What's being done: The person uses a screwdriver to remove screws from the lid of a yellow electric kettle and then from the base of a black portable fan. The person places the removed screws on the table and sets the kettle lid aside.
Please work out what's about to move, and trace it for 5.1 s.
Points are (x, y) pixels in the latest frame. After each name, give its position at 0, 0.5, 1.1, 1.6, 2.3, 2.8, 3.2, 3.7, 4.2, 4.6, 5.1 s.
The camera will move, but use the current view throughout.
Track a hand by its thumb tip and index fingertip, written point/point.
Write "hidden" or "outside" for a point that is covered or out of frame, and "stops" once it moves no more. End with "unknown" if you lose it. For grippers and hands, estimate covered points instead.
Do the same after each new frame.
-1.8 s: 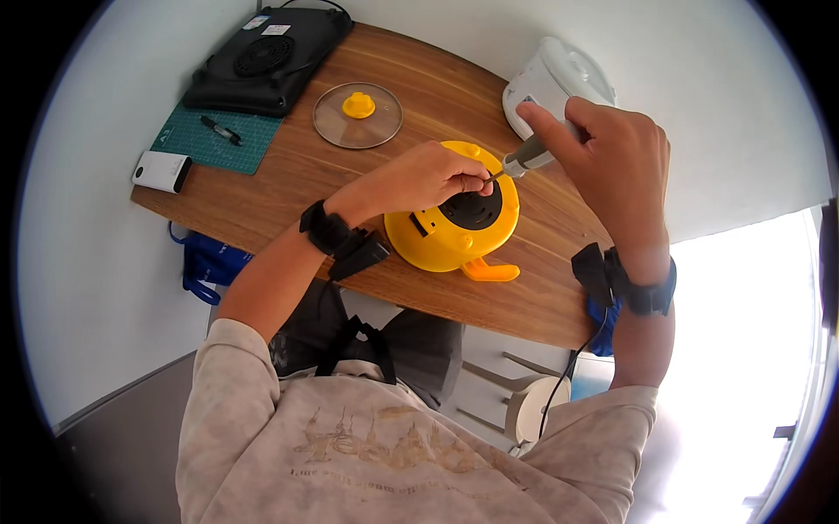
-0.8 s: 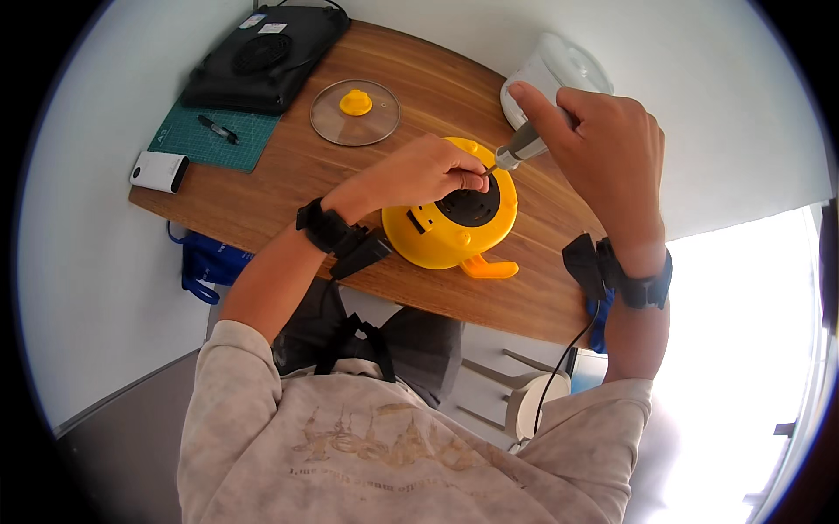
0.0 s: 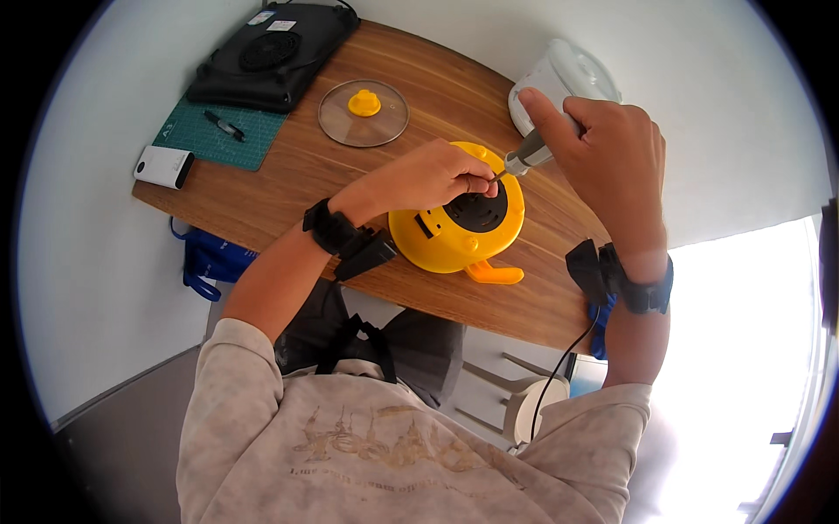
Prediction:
right hand: (521, 107)/(576, 147) (558, 139)/(557, 112) (529, 104)/(581, 148) (537, 142)/(541, 114) (524, 121)/(571, 144) (554, 125)/(553, 109) (527, 108)/(568, 142) (571, 131)/(562, 109) (535, 132)/(587, 155) (532, 124)/(556, 115) (554, 141)/(553, 112)

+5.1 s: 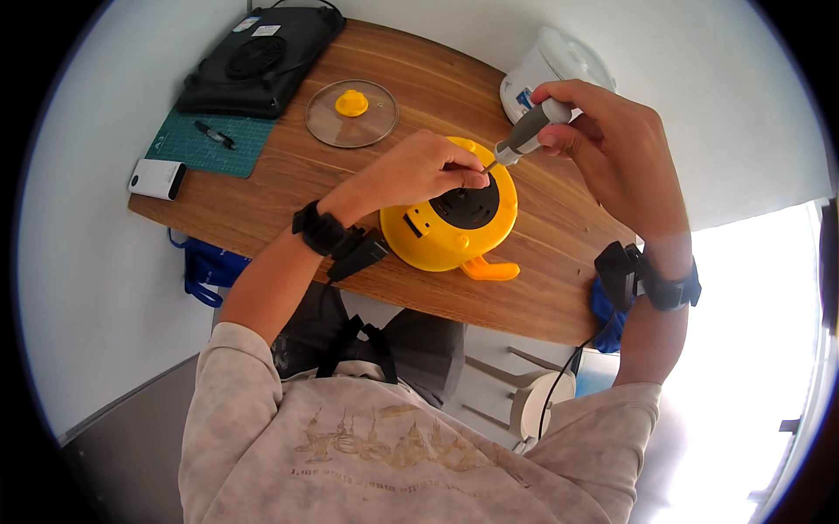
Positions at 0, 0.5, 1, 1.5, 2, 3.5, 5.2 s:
grey-handled screwdriver: (514, 147) (516, 146) (541, 168) (574, 264) (559, 269) stops
yellow electric pot: (450, 210) (448, 210) (447, 211) (452, 204) (452, 204) (490, 185) (505, 175)
left hand: (481, 186)/(480, 175) (480, 181)/(479, 177) (472, 185)/(474, 168) (480, 261)/(493, 252) (475, 279)/(488, 273) (409, 175)/(430, 139) (351, 108)/(341, 86)
right hand: (544, 132)/(542, 102) (540, 122)/(546, 103) (572, 162)/(590, 145) (588, 289)/(596, 293) (557, 291)/(566, 298) (546, 290)/(559, 286) (550, 293)/(562, 290)

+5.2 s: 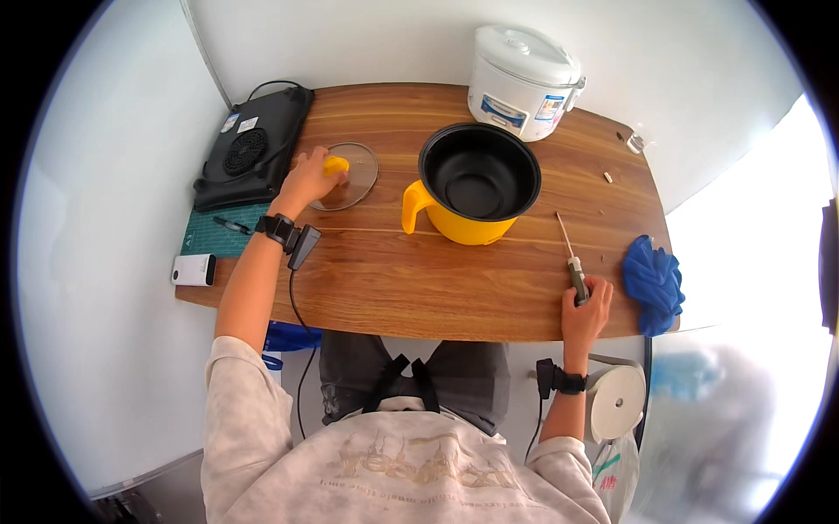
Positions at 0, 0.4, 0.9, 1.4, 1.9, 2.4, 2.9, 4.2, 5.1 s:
yellow electric pot: (476, 185) (476, 185) (476, 185) (476, 185) (476, 185) (476, 185) (471, 188) (421, 93) (421, 88)
glass lid with yellow knob: (342, 176) (347, 177) (353, 162) (469, 164) (477, 172) (482, 171) (480, 169) (420, 69) hidden
left hand: (337, 171)/(324, 155) (342, 166)/(338, 160) (346, 150)/(343, 142) (473, 142)/(455, 134) (486, 155)/(461, 147) (491, 157)/(469, 144) (462, 226)/(484, 178) (420, 100)/(425, 71) (314, 95)/(320, 96)

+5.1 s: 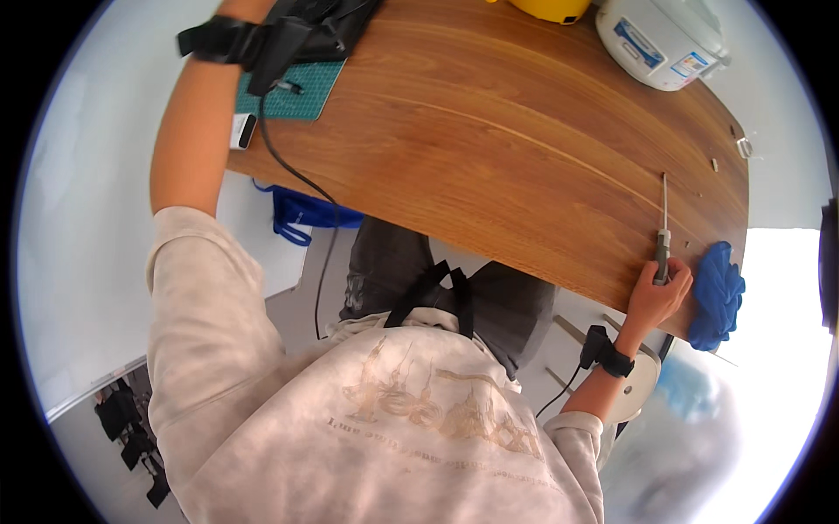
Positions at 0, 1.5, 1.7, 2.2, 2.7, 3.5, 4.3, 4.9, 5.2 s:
black induction cooker with fan vent: (328, 26) (334, 9) (343, 8) (345, 12) (351, 11) (336, 9) (357, 22) (377, 80) (444, 123)
left hand: outside (262, 44)/(260, 50) (272, 41)/(268, 49) (272, 36)/(262, 45) (277, 38)/(267, 44) (276, 37)/(269, 44) (284, 47)/(283, 68) (292, 120)/(290, 124) (353, 160)/(341, 150)
right hand: (657, 263)/(670, 261) (657, 260)/(678, 256) (665, 231)/(687, 222) (468, 23)/(478, 31) (389, 15)/(404, 24) (380, 13)/(388, 20) (428, 29)/(417, 38) (448, 104)/(449, 138) (521, 196)/(526, 215)

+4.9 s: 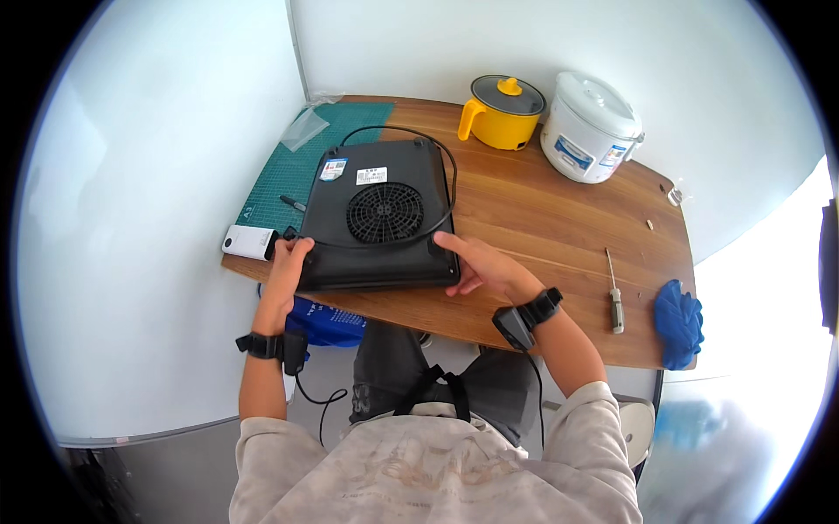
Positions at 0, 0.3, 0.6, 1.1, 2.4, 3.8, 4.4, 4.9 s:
grey-handled screwdriver: (615, 292) (615, 292) (615, 292) (615, 292) (615, 292) (615, 292) (613, 292) (622, 308)
black induction cooker with fan vent: (380, 212) (435, 247) (472, 263) (485, 264) (489, 254) stops
left hand: (310, 241)/(303, 246) (367, 278)/(351, 271) (408, 287)/(383, 270) (420, 284)/(389, 279) (425, 295)/(393, 291) (417, 242)/(415, 234) (464, 273)/(465, 263) (535, 342)/(558, 316)
right hand: (441, 231)/(438, 258) (500, 293)/(504, 309) (540, 316)/(539, 325) (548, 316)/(554, 311) (533, 319)/(552, 310) (569, 320)/(563, 311) (605, 311)/(621, 301) (616, 323)/(626, 320)

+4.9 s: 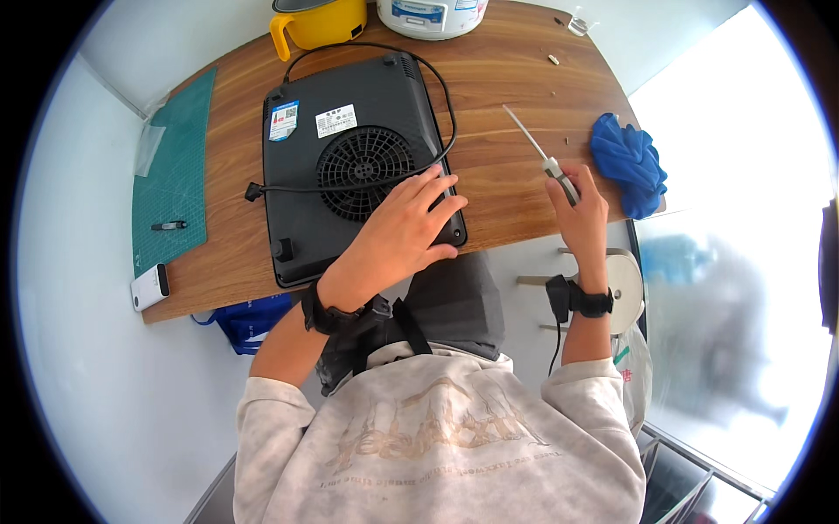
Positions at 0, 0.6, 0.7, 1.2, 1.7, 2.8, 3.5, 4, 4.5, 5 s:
grey-handled screwdriver: (549, 164) (548, 246) (549, 247) (530, 241) (532, 232) (522, 217) (525, 211) (525, 214) (526, 214) (508, 205)
left hand: (450, 243)/(462, 204) (447, 233)/(456, 189) (446, 229)/(455, 188) (436, 226)/(455, 201) (434, 225)/(456, 199) (441, 223)/(459, 199) stops
right hand: (548, 184)/(560, 177) (562, 258)/(566, 243) (561, 260)/(565, 245) (547, 247)/(550, 240) (548, 235)/(551, 224) (546, 220)/(552, 201) (543, 203)/(561, 189) (547, 218)/(564, 189) (547, 220)/(564, 189) (497, 204)/(540, 176)

